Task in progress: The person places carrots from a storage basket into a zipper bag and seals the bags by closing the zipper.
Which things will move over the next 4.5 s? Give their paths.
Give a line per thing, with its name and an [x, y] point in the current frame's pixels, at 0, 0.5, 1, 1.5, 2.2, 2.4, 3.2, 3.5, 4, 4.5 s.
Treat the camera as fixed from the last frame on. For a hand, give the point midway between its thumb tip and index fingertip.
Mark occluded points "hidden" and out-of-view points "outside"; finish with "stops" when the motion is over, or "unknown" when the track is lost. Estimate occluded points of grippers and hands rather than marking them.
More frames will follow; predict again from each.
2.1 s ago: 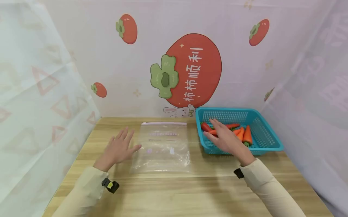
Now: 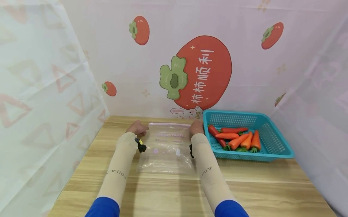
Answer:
clear zipper bag: [167, 147] [168, 147] [165, 141] [164, 134] [165, 130] [165, 132] [175, 145] [175, 148] [178, 152] [174, 149]
left hand: [145, 132] [144, 133] [141, 123] [138, 114] [136, 107] [135, 107] [152, 121] [153, 133] [157, 138] [157, 127]
right hand: [192, 130] [191, 128] [188, 117] [190, 115] [192, 113] [191, 115] [191, 129] [191, 133] [186, 141] [183, 145]

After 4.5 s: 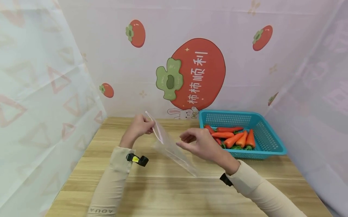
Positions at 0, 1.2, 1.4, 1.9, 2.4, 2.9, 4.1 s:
clear zipper bag: [170, 146] [165, 146] [166, 148] [166, 156] [163, 157] [168, 161] [173, 148]
left hand: [153, 126] [157, 124] [152, 123] [151, 130] [161, 130] [168, 141] [157, 135]
right hand: [178, 142] [185, 133] [191, 136] [192, 139] [189, 145] [189, 143] [204, 140]

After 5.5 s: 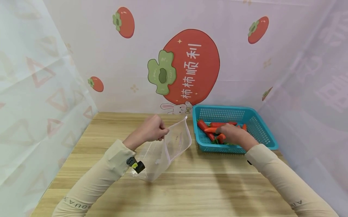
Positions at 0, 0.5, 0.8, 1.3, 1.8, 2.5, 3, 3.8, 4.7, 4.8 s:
orange carrot with green leaves: [222, 138] [220, 139] [221, 137] [221, 133] [221, 130] [214, 123] [208, 118] [185, 122] [177, 137] [178, 138]
right hand: [217, 136] [220, 140] [221, 139] [221, 138] [218, 133] [214, 123] [209, 114] [188, 118] [182, 132] [185, 130]

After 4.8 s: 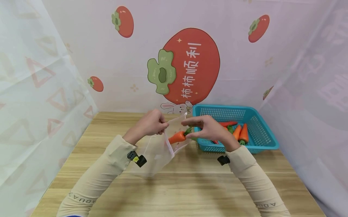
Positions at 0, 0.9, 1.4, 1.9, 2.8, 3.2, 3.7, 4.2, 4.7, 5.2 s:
orange carrot with green leaves: [224, 130] [224, 130] [224, 130] hidden hidden [226, 128] [227, 122] [225, 121] [223, 120] [216, 118]
right hand: [185, 130] [212, 127] [211, 130] [206, 133] [215, 126] [220, 120] [229, 115] [231, 114] [232, 111] [229, 107]

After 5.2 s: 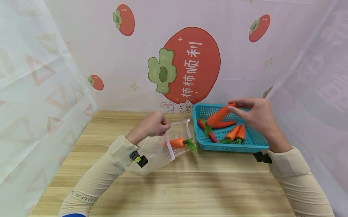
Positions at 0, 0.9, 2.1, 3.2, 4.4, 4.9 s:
orange carrot with green leaves: [219, 116] [197, 119] [179, 133] [171, 151] stops
right hand: [230, 106] [208, 109] [188, 125] [181, 135] [218, 131] [217, 137]

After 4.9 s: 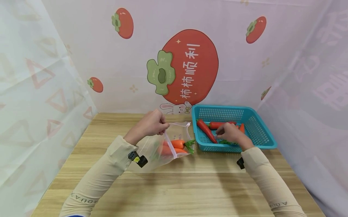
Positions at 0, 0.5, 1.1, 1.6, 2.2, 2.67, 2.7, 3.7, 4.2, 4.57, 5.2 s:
red chili pepper: [207, 131] [207, 131] [208, 130] [211, 126] [213, 126] [215, 124] [215, 124] [217, 128] [220, 135] [216, 149] hidden
right hand: [216, 137] [215, 143] [217, 142] [220, 130] [222, 122] [226, 121] [226, 120] [233, 123] [235, 124] [233, 128] [209, 136]

